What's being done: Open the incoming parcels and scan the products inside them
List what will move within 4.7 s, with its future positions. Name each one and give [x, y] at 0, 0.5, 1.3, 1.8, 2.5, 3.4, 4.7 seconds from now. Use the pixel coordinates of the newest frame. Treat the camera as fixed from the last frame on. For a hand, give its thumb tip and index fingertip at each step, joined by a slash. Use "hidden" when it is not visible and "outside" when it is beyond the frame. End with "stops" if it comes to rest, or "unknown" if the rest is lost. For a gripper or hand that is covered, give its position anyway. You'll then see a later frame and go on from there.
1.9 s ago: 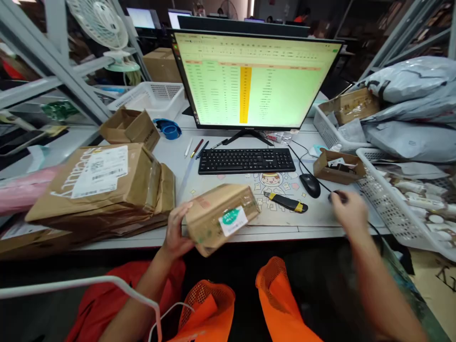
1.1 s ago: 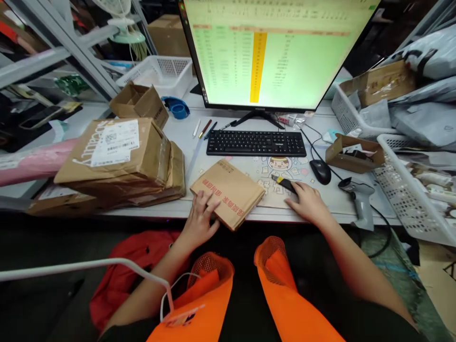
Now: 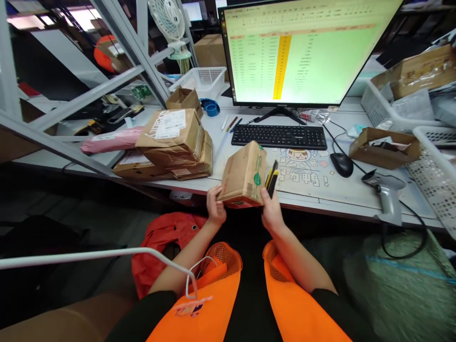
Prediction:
small cardboard parcel with green-printed tape: [244, 176] [245, 167] [251, 162] [240, 155] [249, 161] [249, 158] [269, 161]
black and yellow utility knife: [272, 181] [282, 193] [278, 199] [333, 191] [292, 189] [283, 187] [276, 166]
left hand: [221, 202]/[223, 190] [246, 188]/[251, 171] [266, 188]/[256, 173] [224, 169]/[229, 165] [255, 171]/[251, 156] [267, 181]/[259, 166] [259, 176]/[256, 171]
right hand: [263, 187]/[262, 183] [274, 197]/[276, 185] [276, 205]/[281, 190] [329, 195]/[335, 188] [290, 194]/[290, 180] [284, 192]/[284, 178] [280, 172]/[277, 164]

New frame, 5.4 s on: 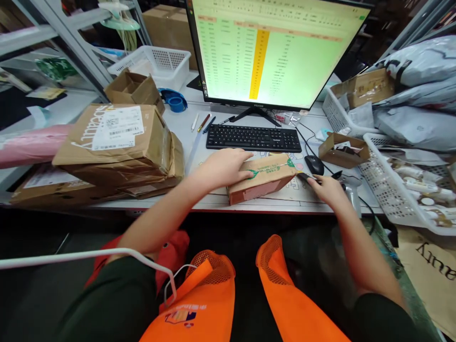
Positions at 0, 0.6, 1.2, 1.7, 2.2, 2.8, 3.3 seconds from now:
small cardboard parcel with green-printed tape: [262, 177] [256, 182] [259, 183] [260, 185] [258, 177] [247, 187] [247, 192]
white and pale blue beauty product box: hidden [265, 170] [265, 170] [265, 170] [265, 170] [261, 184] [255, 190]
left hand: [249, 175]/[251, 161] [247, 156]/[252, 159] [261, 163]/[257, 165] [278, 156]/[273, 159] [240, 220]/[243, 187] [233, 185]/[223, 187] [227, 207]/[233, 182]
right hand: [312, 176]/[314, 174] [273, 184]/[273, 172] [280, 203]/[278, 201] [286, 204]/[281, 200] [278, 170]/[276, 163] [273, 205]/[279, 172] [257, 208]/[256, 189]

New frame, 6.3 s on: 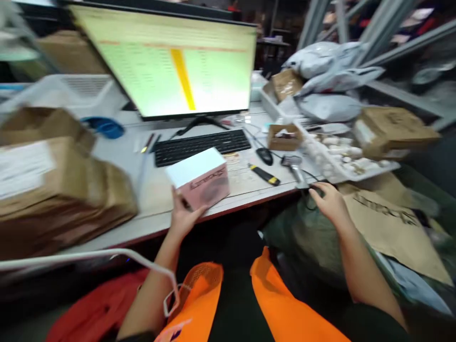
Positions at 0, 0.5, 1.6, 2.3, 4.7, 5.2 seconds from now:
grey handheld barcode scanner: [294, 168] [290, 164] [287, 167] [284, 165] [294, 164] [292, 164]
white and pale blue beauty product box: hidden [173, 179] [184, 213] [173, 222] hidden hidden
brown cardboard parcel with clear tape and shipping label: [39, 185] [39, 185] [39, 185] [39, 185] [32, 198] [163, 188]
right hand: [310, 189]/[310, 184] [286, 171]/[292, 169] [284, 165]/[287, 168] [223, 155]/[224, 147] [286, 179]/[292, 173] unknown

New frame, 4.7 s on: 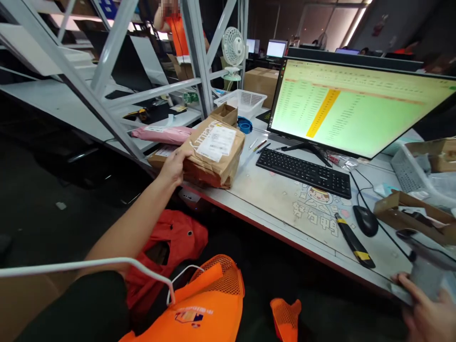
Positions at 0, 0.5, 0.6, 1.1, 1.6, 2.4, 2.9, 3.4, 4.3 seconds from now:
black and yellow utility knife: [354, 241] [354, 241] [354, 241] [354, 241] [346, 240] [330, 239] [305, 232] [375, 238] [320, 241]
grey handheld barcode scanner: [427, 266] [420, 261] [418, 260] [411, 256] [417, 270] stops
brown cardboard parcel with clear tape and shipping label: [214, 152] [268, 186] [271, 183] [261, 185] [263, 193] [272, 189] [270, 190] [257, 187] [281, 193]
left hand: [188, 152]/[189, 148] [284, 170]/[282, 161] [281, 168]/[280, 160] [252, 196]/[249, 188] [239, 187]/[243, 184] [287, 218]/[289, 210] [276, 220]/[275, 214] [238, 202]/[241, 200] [283, 215]/[286, 191]

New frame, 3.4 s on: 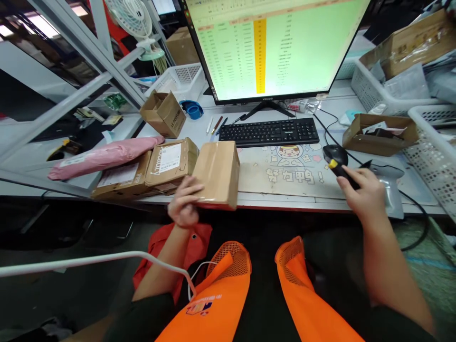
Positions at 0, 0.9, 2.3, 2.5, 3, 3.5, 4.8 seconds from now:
black and yellow utility knife: [343, 174] [289, 203] [271, 173] [272, 169] [352, 150] [348, 153] hidden
brown cardboard parcel with clear tape and shipping label: [216, 175] [240, 171] [264, 168] [262, 167] [267, 169] [267, 168] [272, 170]
left hand: [195, 203]/[200, 198] [243, 196]/[240, 168] [259, 188]/[253, 178] [259, 189]/[254, 179] [257, 188]/[253, 178] [257, 189]/[252, 180] [295, 157]/[304, 138]
right hand: [337, 177]/[339, 165] [293, 211]/[290, 195] [274, 175]/[273, 170] [272, 173]/[272, 169] [343, 155]/[342, 150] [332, 163]/[338, 161] [309, 156]/[300, 150]

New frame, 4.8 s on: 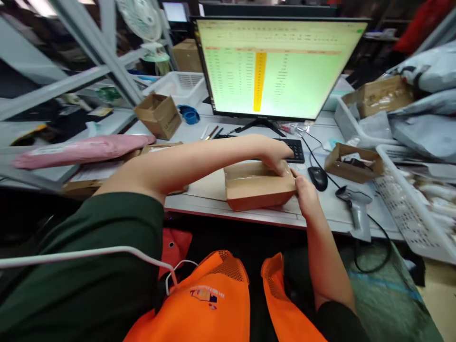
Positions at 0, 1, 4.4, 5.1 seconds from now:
grey handheld barcode scanner: [358, 208] [358, 208] [358, 208] [347, 230]
white product box: hidden [251, 175] hidden [226, 189]
left hand: [281, 175]/[291, 159] [274, 151]/[266, 154] unknown
right hand: [293, 176]/[287, 169] [263, 195]/[267, 178] [405, 267]/[394, 257] [323, 235]/[328, 231]

